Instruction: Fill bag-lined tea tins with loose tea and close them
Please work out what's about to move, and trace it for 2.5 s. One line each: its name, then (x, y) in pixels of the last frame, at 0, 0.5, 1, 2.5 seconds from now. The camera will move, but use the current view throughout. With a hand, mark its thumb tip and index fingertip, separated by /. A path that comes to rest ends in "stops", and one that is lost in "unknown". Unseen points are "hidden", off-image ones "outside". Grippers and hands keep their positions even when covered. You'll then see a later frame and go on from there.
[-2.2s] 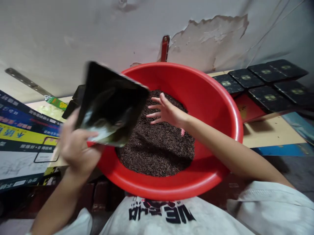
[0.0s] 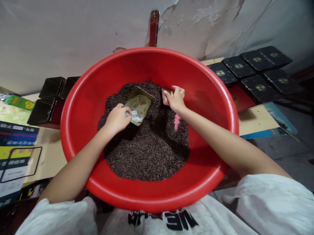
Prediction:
square red and black tea tin: (138, 106) (146, 107) (147, 104) (153, 107)
black tin lid with gold inside: (167, 97) hidden hidden (175, 108)
clear plastic liner bag: (138, 108) (151, 112) (140, 111) (156, 102)
left hand: (129, 116)/(131, 115) (153, 130)/(155, 133) (137, 114)/(134, 107) (132, 108)/(132, 113)
right hand: (164, 93)/(170, 87) (164, 98)/(157, 91) (158, 100)/(157, 96) (179, 89)/(176, 90)

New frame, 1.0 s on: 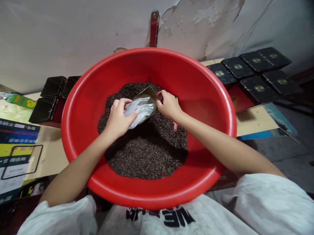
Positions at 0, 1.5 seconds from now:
square red and black tea tin: (146, 103) (152, 106)
clear plastic liner bag: (140, 110) (155, 102)
left hand: (136, 113)/(133, 106) (132, 107)/(131, 112)
right hand: (158, 99)/(156, 96) (178, 89)/(175, 89)

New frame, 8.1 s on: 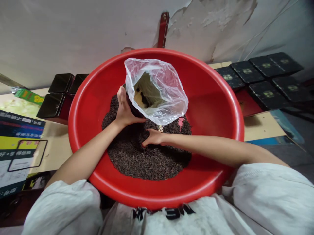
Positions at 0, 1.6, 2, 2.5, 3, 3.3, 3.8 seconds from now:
square red and black tea tin: (143, 99) (149, 107) (141, 100) (142, 101) (143, 101) (145, 106) (149, 113)
clear plastic liner bag: (157, 90) (161, 100) (144, 82) (149, 85) (153, 88) (157, 96) (161, 108)
left hand: (146, 122)/(125, 87) (152, 126)/(131, 89) (151, 116)/(120, 91) unknown
right hand: (142, 146)/(140, 139) (150, 94)/(145, 87) (148, 151)/(149, 144) (144, 132)/(147, 121) (141, 152)/(144, 137) (138, 165)/(138, 143) (141, 157)/(139, 146)

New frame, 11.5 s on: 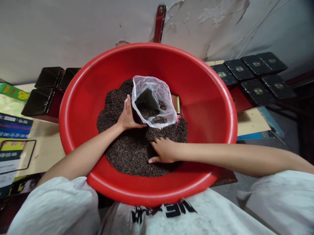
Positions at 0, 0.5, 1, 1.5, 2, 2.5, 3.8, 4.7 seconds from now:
square red and black tea tin: (146, 108) (139, 103) (145, 110) (145, 110) (145, 110) stops
clear plastic liner bag: (154, 101) (143, 91) (155, 104) (155, 104) (156, 105) (157, 104) (157, 109) (158, 103)
handful of loose tea leaves: hidden hidden hidden hidden (147, 146) (150, 142) (153, 91) hidden
left hand: (145, 129)/(130, 95) (147, 121)/(123, 94) (146, 131)/(130, 97) stops
right hand: (149, 160)/(152, 143) (144, 145)/(151, 125) (150, 157)/(143, 138) (159, 168)/(144, 150) (146, 156)/(144, 148) (147, 156)/(143, 146) (150, 103)/(146, 89) (142, 164)/(139, 158)

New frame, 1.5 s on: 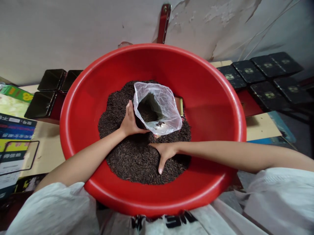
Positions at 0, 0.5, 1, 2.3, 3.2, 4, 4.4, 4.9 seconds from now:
handful of loose tea leaves: hidden (148, 150) (151, 150) (155, 96) hidden hidden hidden hidden
right hand: (161, 176)/(145, 155) (147, 161)/(145, 152) (148, 165)/(144, 153) (152, 108)/(148, 94) (143, 173)/(140, 165) (136, 145)/(144, 141) unknown

